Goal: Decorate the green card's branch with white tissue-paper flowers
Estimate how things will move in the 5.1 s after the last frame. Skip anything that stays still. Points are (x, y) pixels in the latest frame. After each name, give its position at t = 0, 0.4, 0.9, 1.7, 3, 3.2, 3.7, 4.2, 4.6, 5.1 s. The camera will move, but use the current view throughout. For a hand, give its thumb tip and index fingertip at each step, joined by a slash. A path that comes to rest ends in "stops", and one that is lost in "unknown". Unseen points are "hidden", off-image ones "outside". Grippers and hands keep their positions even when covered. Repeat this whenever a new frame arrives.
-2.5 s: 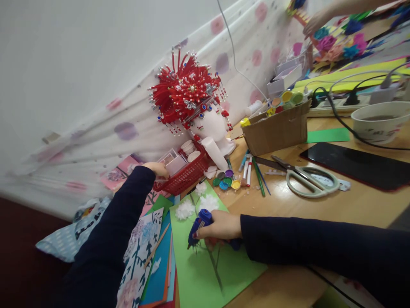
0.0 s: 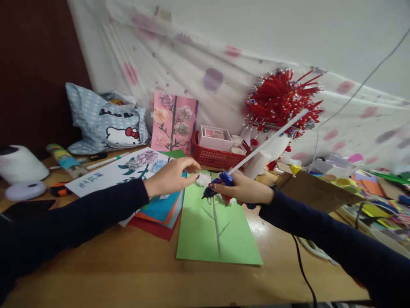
blue hot glue gun: (220, 182) (211, 185) (207, 185) (207, 186) (206, 187) (205, 188) (206, 190) (206, 190) (206, 184) (206, 191)
long translucent glue stick: (268, 142) (256, 149) (250, 149) (247, 149) (240, 148) (242, 151) (247, 154) (251, 152) (246, 148) (243, 151)
left hand: (201, 177)/(201, 173) (189, 224)/(190, 195) (188, 223)/(189, 198) (224, 163)/(228, 169) (190, 179)/(195, 181) (191, 177)/(195, 177) (194, 167)/(199, 167) (228, 174)/(230, 174) (220, 159)/(221, 161) (178, 180)/(184, 185)
right hand: (212, 186)/(221, 198) (204, 185)/(217, 198) (201, 186)/(213, 199) (198, 187)/(214, 203) (198, 189)/(213, 200) (198, 188)/(212, 203) (199, 190)/(213, 205) (199, 191)/(214, 206) (199, 186)/(213, 199) (199, 194)/(213, 205)

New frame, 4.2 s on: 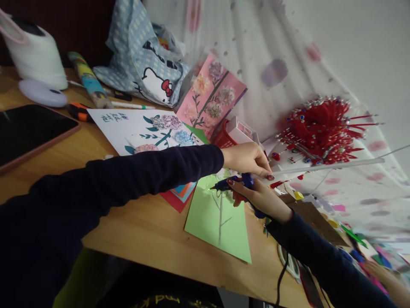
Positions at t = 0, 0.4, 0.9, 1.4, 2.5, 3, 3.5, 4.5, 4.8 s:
blue hot glue gun: (235, 182) (235, 177) (233, 183) (235, 185) (246, 189) (246, 187) (245, 181) (240, 178) (245, 180)
long translucent glue stick: (318, 169) (308, 162) (301, 164) (298, 171) (304, 181) (300, 183) (296, 178) (278, 172) (295, 176)
left hand: (273, 179)/(270, 179) (272, 160)/(267, 162) (201, 160)/(203, 167) (200, 162)/(205, 163) stops
right hand: (229, 180)/(236, 200) (229, 175)/(235, 193) (227, 183)/(233, 198) (229, 186)/(233, 201) (242, 188)/(248, 210) (240, 185)/(249, 209) (240, 179)/(241, 200) (235, 176)/(237, 196) (239, 180)/(241, 199)

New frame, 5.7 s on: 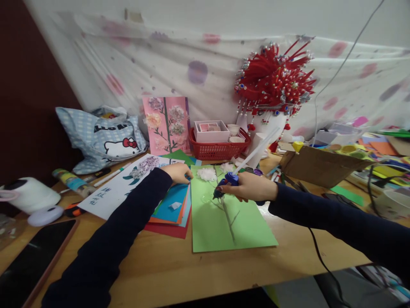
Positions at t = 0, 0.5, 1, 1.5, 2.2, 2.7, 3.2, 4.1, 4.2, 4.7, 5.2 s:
blue hot glue gun: (226, 182) (224, 184) (218, 184) (213, 182) (214, 180) (212, 185) (215, 180) (215, 186) (216, 183) (217, 188) (220, 189)
long translucent glue stick: (258, 151) (256, 151) (252, 154) (245, 152) (246, 151) (246, 156) (247, 153) (246, 156) (249, 154) (253, 161) (259, 165)
right hand: (219, 188)/(237, 200) (216, 189)/(239, 203) (212, 190)/(233, 204) (206, 187)/(223, 199) (206, 185)/(223, 198) (205, 188)/(223, 202) (207, 184)/(223, 199) (208, 189)/(224, 204) (208, 188)/(224, 204) (209, 192)/(225, 207) (213, 195)/(229, 209)

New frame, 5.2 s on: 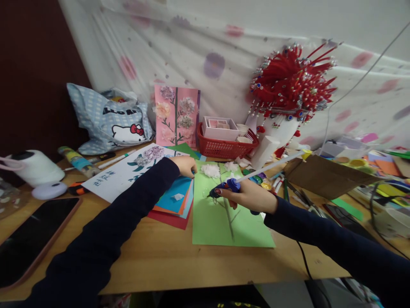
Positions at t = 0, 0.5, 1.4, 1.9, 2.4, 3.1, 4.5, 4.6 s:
blue hot glue gun: (226, 187) (229, 187) (235, 185) (233, 187) (235, 185) (235, 182) (228, 182) (228, 181)
long translucent glue stick: (270, 167) (277, 167) (283, 166) (281, 170) (281, 165) (280, 164) (274, 165) (275, 165)
left hand: (192, 178)/(197, 174) (192, 178)/(197, 173) (193, 178)/(197, 173) (192, 178)/(196, 174) (192, 178)/(197, 174) (202, 192)/(193, 180) unknown
right hand: (219, 191)/(232, 207) (223, 191)/(237, 209) (226, 189)/(241, 207) (226, 191)/(240, 207) (228, 188)/(242, 207) (228, 184)/(241, 202) (220, 184)/(233, 199) (220, 183)/(233, 199)

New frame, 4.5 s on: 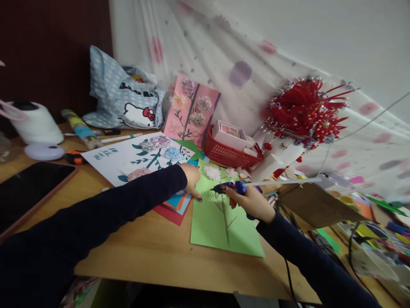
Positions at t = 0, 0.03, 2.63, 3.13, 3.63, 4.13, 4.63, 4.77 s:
long translucent glue stick: (283, 182) (283, 182) (277, 180) (279, 180) (282, 182) (278, 184) (276, 187) (276, 188)

